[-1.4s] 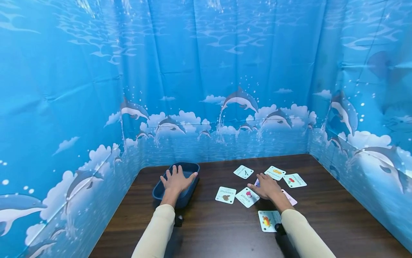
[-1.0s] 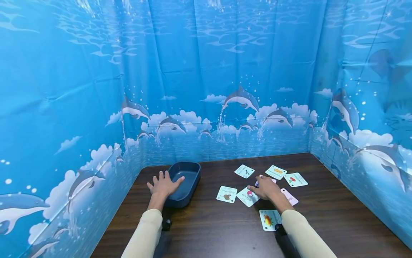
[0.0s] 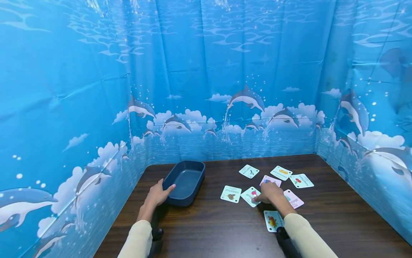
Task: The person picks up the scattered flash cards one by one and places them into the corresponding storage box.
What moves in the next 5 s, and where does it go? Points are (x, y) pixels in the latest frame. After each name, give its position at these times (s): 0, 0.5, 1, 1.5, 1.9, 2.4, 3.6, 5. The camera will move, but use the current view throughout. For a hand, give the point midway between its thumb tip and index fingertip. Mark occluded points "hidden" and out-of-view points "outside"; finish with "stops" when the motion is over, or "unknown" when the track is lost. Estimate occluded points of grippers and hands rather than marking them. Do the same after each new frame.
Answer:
pitaya flash card: (252, 196) (252, 196) (250, 195) (248, 194) (244, 189) (234, 183) (207, 177) (191, 181)
right hand: (254, 199) (253, 198) (251, 193) (249, 191) (245, 186) (236, 181) (208, 174) (192, 177)

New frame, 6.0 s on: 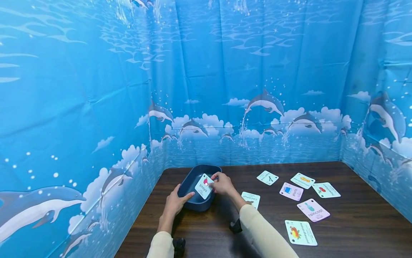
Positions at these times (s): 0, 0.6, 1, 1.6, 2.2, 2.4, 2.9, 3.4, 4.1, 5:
pitaya flash card: (205, 186) (201, 187) (199, 186) (199, 188) (200, 190) (200, 190) (201, 193) (200, 196) stops
right hand: (205, 182) (202, 182) (200, 182) (198, 184) (199, 185) (198, 185) (197, 188) (195, 187) (196, 187) (198, 187)

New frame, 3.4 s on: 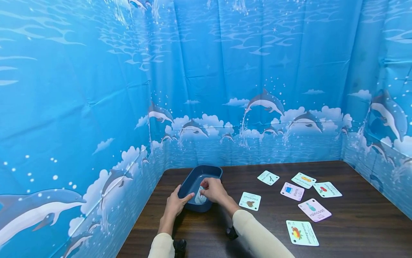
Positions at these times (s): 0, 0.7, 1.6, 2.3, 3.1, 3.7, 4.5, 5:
right hand: (195, 188) (196, 188) (199, 188) (201, 188) (207, 188) (214, 191) (220, 194) (223, 193)

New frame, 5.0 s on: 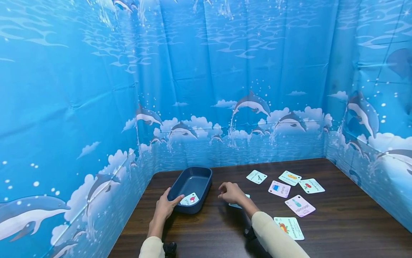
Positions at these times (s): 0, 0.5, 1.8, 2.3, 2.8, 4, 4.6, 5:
right hand: (213, 194) (218, 194) (230, 196) (233, 195) (236, 194) (238, 199) (240, 195) (241, 194)

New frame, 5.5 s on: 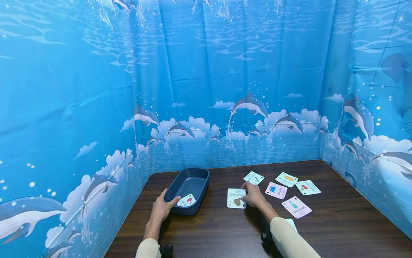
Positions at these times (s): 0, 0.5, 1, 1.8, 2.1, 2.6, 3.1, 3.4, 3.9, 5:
coconut flash card: (236, 199) (235, 199) (232, 197) (223, 190) (218, 189) (210, 188) (210, 187) (207, 186) (201, 188) (192, 191)
right hand: (238, 194) (236, 193) (234, 191) (224, 185) (220, 184) (212, 183) (211, 181) (208, 181) (202, 182) (193, 184)

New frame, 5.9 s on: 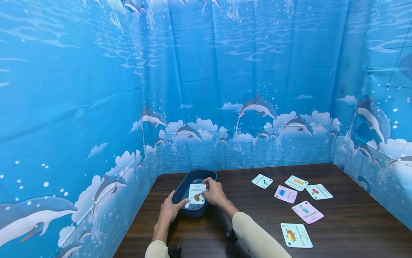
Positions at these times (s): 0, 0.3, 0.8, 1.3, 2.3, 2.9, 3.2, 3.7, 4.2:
coconut flash card: (197, 193) (196, 194) (194, 196) (192, 198) (192, 202) stops
right hand: (198, 187) (196, 188) (193, 189) (191, 191) (190, 196) (194, 195) (197, 194) (203, 194) (215, 195)

